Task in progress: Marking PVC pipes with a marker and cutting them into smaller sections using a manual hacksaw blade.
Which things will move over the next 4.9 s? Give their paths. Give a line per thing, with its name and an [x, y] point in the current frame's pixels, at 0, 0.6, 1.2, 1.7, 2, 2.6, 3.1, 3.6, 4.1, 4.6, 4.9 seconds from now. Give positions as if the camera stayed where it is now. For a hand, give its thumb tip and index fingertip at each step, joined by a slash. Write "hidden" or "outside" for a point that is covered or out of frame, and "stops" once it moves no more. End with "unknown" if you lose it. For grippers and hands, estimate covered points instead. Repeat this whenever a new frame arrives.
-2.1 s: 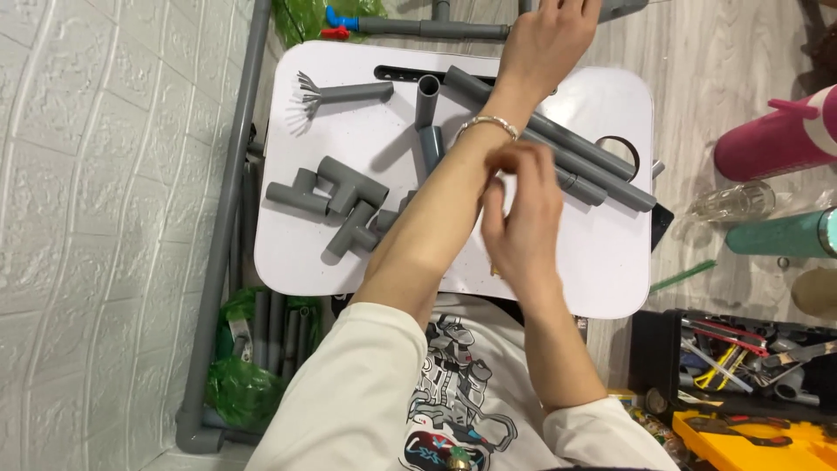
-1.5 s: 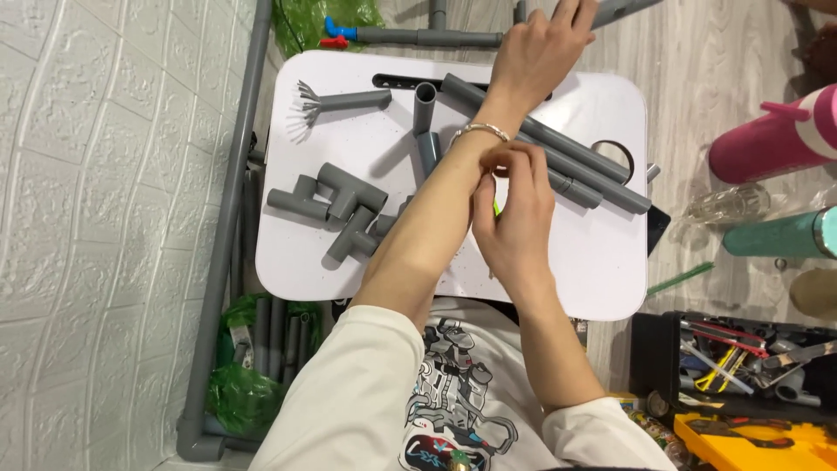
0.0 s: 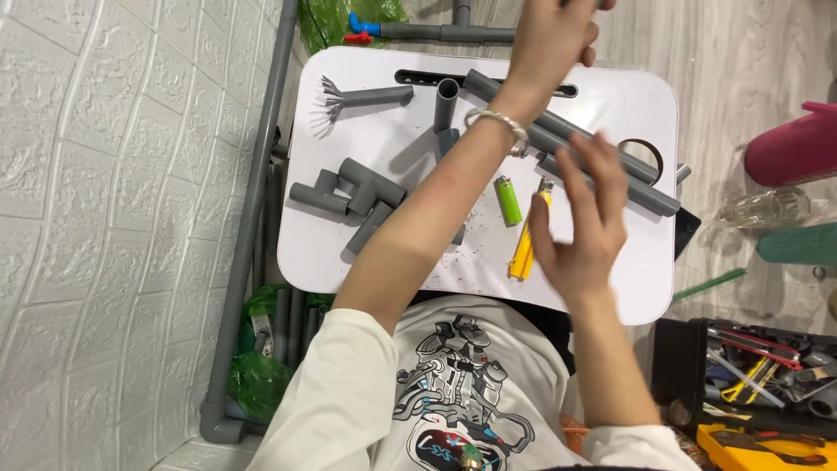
grey PVC pipe with a lengthwise slit: hidden [594, 65] [596, 94] [606, 98] [639, 127] [576, 106] [513, 115] [550, 100] [520, 199] [527, 235] [515, 207]
metal hacksaw blade: hidden hidden hidden hidden hidden hidden hidden [583, 144] [497, 182] [511, 203] [477, 190]
left hand: outside/[593, 5] [582, 31]/[612, 55] [575, 70]/[632, 88] [577, 90]/[642, 101] [618, 96]/[674, 136] [551, 80]/[623, 92] [484, 85]/[549, 89] [488, 158]/[512, 159] [474, 234]/[469, 207] [476, 270]/[481, 238] [473, 259]/[480, 242]
right hand: [541, 185]/[555, 152] [496, 246]/[482, 215] [513, 248]/[501, 236] [459, 300]/[437, 256] [429, 307]/[402, 261] [426, 330]/[396, 275] [437, 348]/[412, 305] [509, 293]/[491, 243] [555, 250]/[560, 219] [524, 279]/[512, 294] [524, 247]/[541, 221]

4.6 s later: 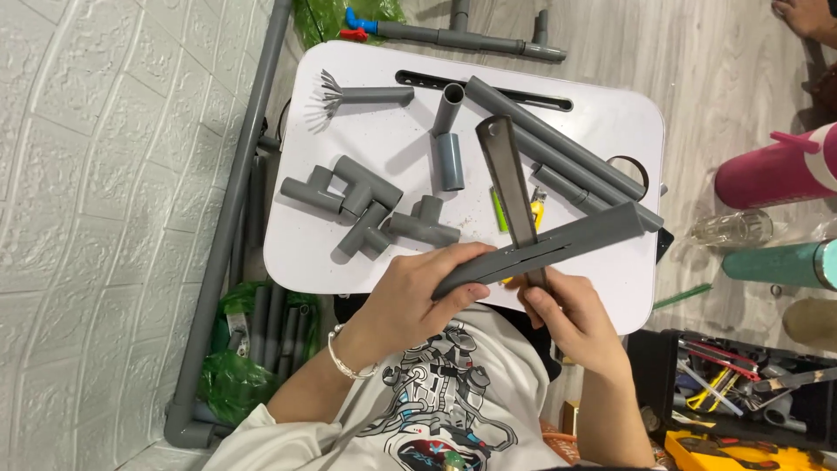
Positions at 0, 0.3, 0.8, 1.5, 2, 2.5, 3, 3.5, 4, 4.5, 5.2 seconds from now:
grey PVC pipe with a lengthwise slit: [543, 251] [526, 221] [498, 202] [492, 208] [515, 248] [556, 208] [555, 210] [555, 207] [571, 231] [560, 232] [558, 224]
metal hacksaw blade: [518, 216] [485, 201] [462, 189] [465, 197] [430, 191] [473, 183] [469, 184] [471, 183] [493, 209] [497, 212] [499, 213]
left hand: [490, 284]/[494, 251] [482, 271]/[487, 253] [467, 259]/[474, 241] [461, 268]/[473, 260] [564, 249]/[562, 244] [600, 191]/[568, 219] [593, 193]/[559, 212] [599, 201]/[568, 221] [601, 207]/[576, 232] [585, 216]/[564, 239] [592, 214]/[569, 235]
right hand: [529, 292]/[514, 307] [529, 261]/[547, 235] [542, 239]/[541, 200] [550, 241]/[549, 202] [557, 254]/[552, 249] [562, 289]/[543, 275] [548, 281]/[541, 270] [554, 282]/[539, 257] [558, 279]/[551, 287] [556, 286]/[549, 279] [556, 274]/[549, 277]

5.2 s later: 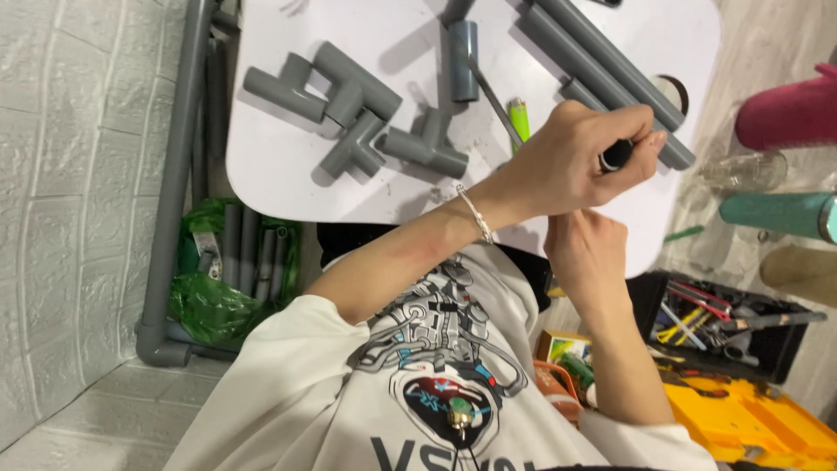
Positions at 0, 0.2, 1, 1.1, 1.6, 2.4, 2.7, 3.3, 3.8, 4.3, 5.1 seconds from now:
grey PVC pipe with a lengthwise slit: [615, 156] [607, 152] [586, 124] [581, 99] [597, 134] [585, 115] [559, 110] [575, 115] [563, 100] [566, 112] [567, 103]
metal hacksaw blade: [513, 135] [513, 139] [508, 143] [507, 137] [467, 105] [480, 110] [512, 157] [483, 116] [501, 154] [482, 130] [465, 109]
left hand: [668, 145]/[625, 171] [651, 130]/[611, 158] [633, 111]/[612, 134] [636, 96]/[608, 123] [655, 112]/[602, 140] [635, 100]/[588, 130] [605, 83]/[570, 118] [631, 94]/[578, 125] [616, 88]/[569, 117] [608, 84]/[566, 118] [620, 85]/[566, 112]
right hand: [569, 211]/[561, 213] [571, 216]/[571, 216] [564, 210]/[575, 214] [569, 202]/[581, 209] [564, 213]/[551, 192] [503, 204]/[538, 180] [515, 207]/[541, 194] [518, 194]/[536, 182] [524, 218]/[541, 208] [534, 199]/[538, 198] [506, 186]/[531, 184]

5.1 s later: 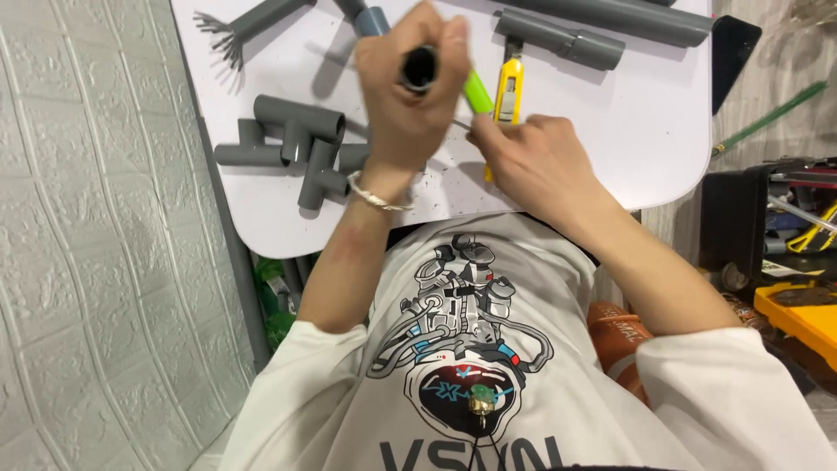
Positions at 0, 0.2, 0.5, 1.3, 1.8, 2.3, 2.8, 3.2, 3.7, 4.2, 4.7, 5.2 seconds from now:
grey PVC pipe with a lengthwise slit: [418, 68] [395, 62] [393, 53] [371, 67] [373, 53] [362, 52] [332, 38] [352, 50] [367, 43] [355, 45] [343, 119] [381, 153]
metal hacksaw blade: [399, 96] [443, 124] [436, 111] [437, 127] [424, 107] [418, 103] [438, 96] [448, 110] [439, 107] [416, 104] [411, 124] [385, 129]
left hand: [459, 23]/[430, 76] [450, 21]/[441, 72] [424, 10]/[409, 67] [416, 26]/[414, 70] [416, 17]/[397, 74] [405, 8]/[384, 73] [358, 2]/[371, 51] [366, 8]/[376, 46] [385, 11]/[368, 61] [372, 12]/[345, 70] [321, 90]/[338, 130] [333, 228]/[313, 190]
right hand: [476, 153]/[500, 141] [501, 169]/[515, 153] [508, 155]/[509, 151] [494, 176]/[508, 158] [469, 155]/[488, 140] [467, 133]/[489, 133] [495, 133]/[511, 137] [491, 129]/[515, 136] [472, 121]/[497, 123] [465, 129]/[491, 130] [453, 142]/[473, 131] [461, 175]/[476, 158]

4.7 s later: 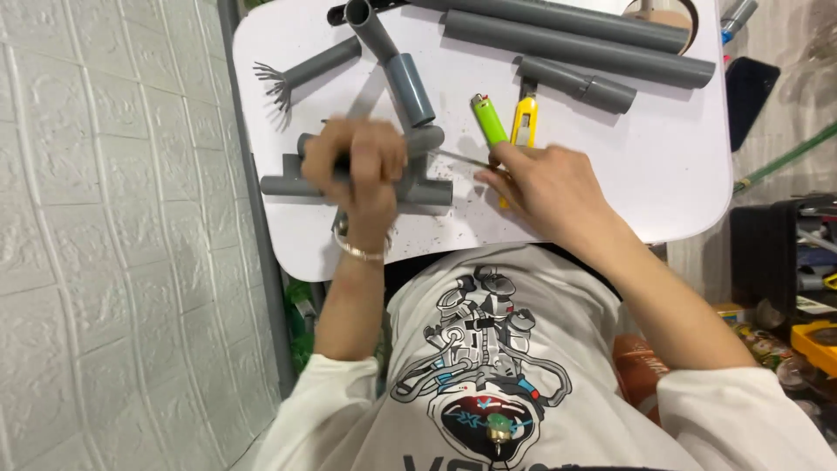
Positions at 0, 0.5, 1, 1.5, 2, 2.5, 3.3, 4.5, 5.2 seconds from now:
grey PVC pipe with a lengthwise slit: [386, 149] [417, 179] [432, 202] [448, 228] [436, 187] [449, 179] [424, 150] [413, 125] [415, 117]
metal hacksaw blade: [442, 153] [420, 157] [412, 198] [449, 226] [443, 167] [441, 160] [475, 170] [417, 123] [446, 132]
left hand: [370, 124]/[381, 158] [371, 246]/[353, 211] [442, 253]/[437, 275] [443, 280]/[441, 283] [419, 277]/[406, 204] [445, 243]/[434, 199] [476, 118]/[450, 140] [424, 105]/[449, 119] [418, 102]/[449, 115]
right hand: [481, 169]/[500, 160] [489, 200]/[503, 185] [502, 209]/[489, 180] [522, 220]/[512, 179] [523, 198]/[538, 154] [520, 195]/[537, 164] [520, 185]/[502, 157] [536, 175]/[520, 172] [554, 181]/[557, 184]

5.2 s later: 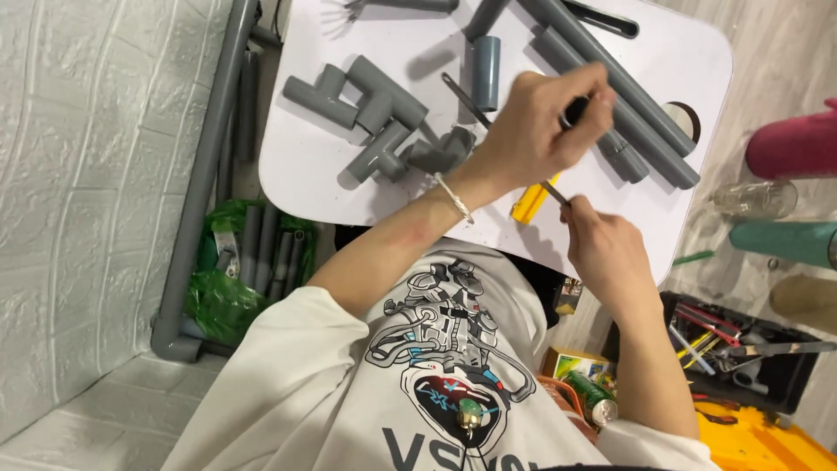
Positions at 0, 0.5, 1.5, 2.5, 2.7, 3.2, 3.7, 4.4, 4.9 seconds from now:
grey PVC pipe with a lengthwise slit: [574, 113] [559, 103] [570, 107] [555, 104] [548, 89] [552, 94] [553, 96] [554, 99] [562, 107]
metal hacksaw blade: [497, 135] [501, 158] [499, 147] [484, 141] [480, 125] [446, 88] [476, 130] [445, 85] [445, 88]
left hand: [610, 102]/[592, 125] [610, 79]/[576, 116] [596, 68]/[566, 95] [579, 55]/[554, 90] [572, 43]/[547, 79] [580, 49]/[547, 87] [584, 57]/[554, 93] [582, 59]/[552, 94] [590, 64]/[554, 100]
right hand: [572, 218]/[574, 221] [555, 227]/[552, 218] [537, 209]/[544, 200] [521, 199]/[533, 190] [536, 192]/[530, 185] [508, 169]/[511, 168] [525, 187]/[523, 180] [495, 162]/[506, 165] [493, 169]/[503, 167]

